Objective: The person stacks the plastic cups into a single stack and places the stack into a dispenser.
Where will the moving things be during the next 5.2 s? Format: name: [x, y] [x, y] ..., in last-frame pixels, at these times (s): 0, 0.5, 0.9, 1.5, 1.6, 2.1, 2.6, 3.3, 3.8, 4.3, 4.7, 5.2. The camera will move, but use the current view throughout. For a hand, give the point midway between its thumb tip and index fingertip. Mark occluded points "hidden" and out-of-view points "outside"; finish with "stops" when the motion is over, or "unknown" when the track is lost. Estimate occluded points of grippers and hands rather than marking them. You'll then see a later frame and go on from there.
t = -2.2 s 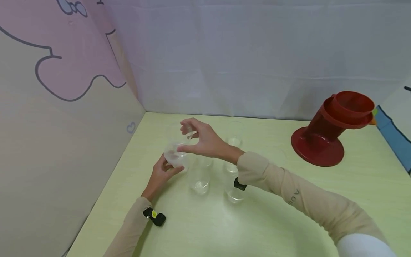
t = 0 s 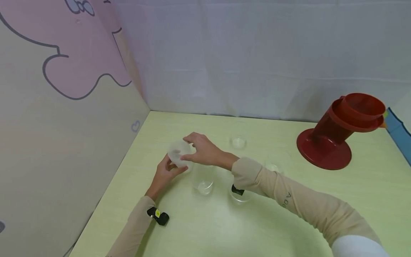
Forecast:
right hand: [181, 149] [182, 151] [184, 150] [190, 153] [192, 154] [204, 160] [213, 170] [224, 179] [230, 184] [235, 189] [237, 188] [238, 193]

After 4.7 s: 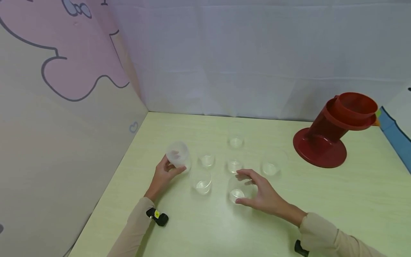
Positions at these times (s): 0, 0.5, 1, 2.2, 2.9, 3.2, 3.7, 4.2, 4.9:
clear plastic cup: [238, 191] [238, 191] [238, 190] [239, 181] [238, 177] [236, 175] [233, 172] [228, 167] [222, 163]
right hand: [235, 186] [235, 191] [235, 190] [233, 179] [231, 175] [230, 173] [226, 171] [221, 165] [215, 161]

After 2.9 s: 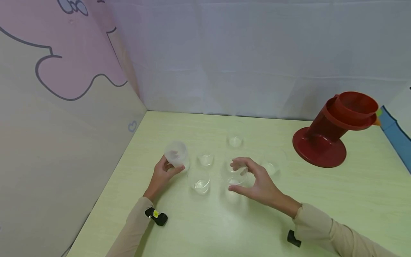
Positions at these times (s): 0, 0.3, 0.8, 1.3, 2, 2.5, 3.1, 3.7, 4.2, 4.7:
clear plastic cup: [236, 177] [234, 175] [231, 172] [226, 168] [219, 163] [214, 160] [208, 153] [202, 150] [196, 146] [191, 142]
right hand: [229, 175] [228, 173] [224, 171] [219, 165] [213, 162] [208, 158] [203, 151] [198, 149] [192, 145] [186, 141]

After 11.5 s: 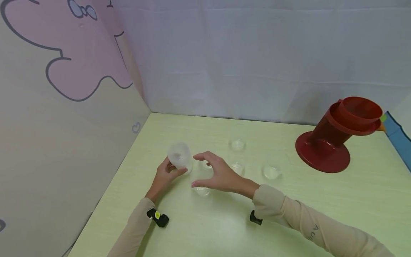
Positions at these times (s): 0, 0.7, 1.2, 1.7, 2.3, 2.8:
right hand: [191, 171] [195, 180] [197, 181] [199, 184] [200, 183] [201, 179]

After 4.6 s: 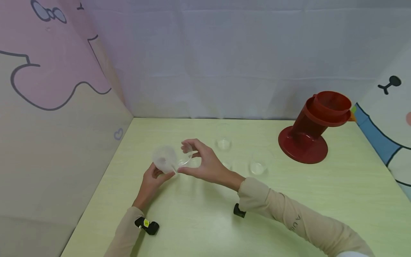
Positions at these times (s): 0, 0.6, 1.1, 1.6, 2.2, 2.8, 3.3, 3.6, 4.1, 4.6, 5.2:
clear plastic cup: [181, 158] [177, 154] [174, 151] [170, 146] [166, 143] [161, 143] [159, 145] [159, 147] [162, 150] [164, 152] [165, 155]
right hand: [179, 156] [175, 152] [173, 148] [170, 144] [165, 140] [161, 139] [157, 142] [157, 144] [159, 145] [161, 147] [161, 149]

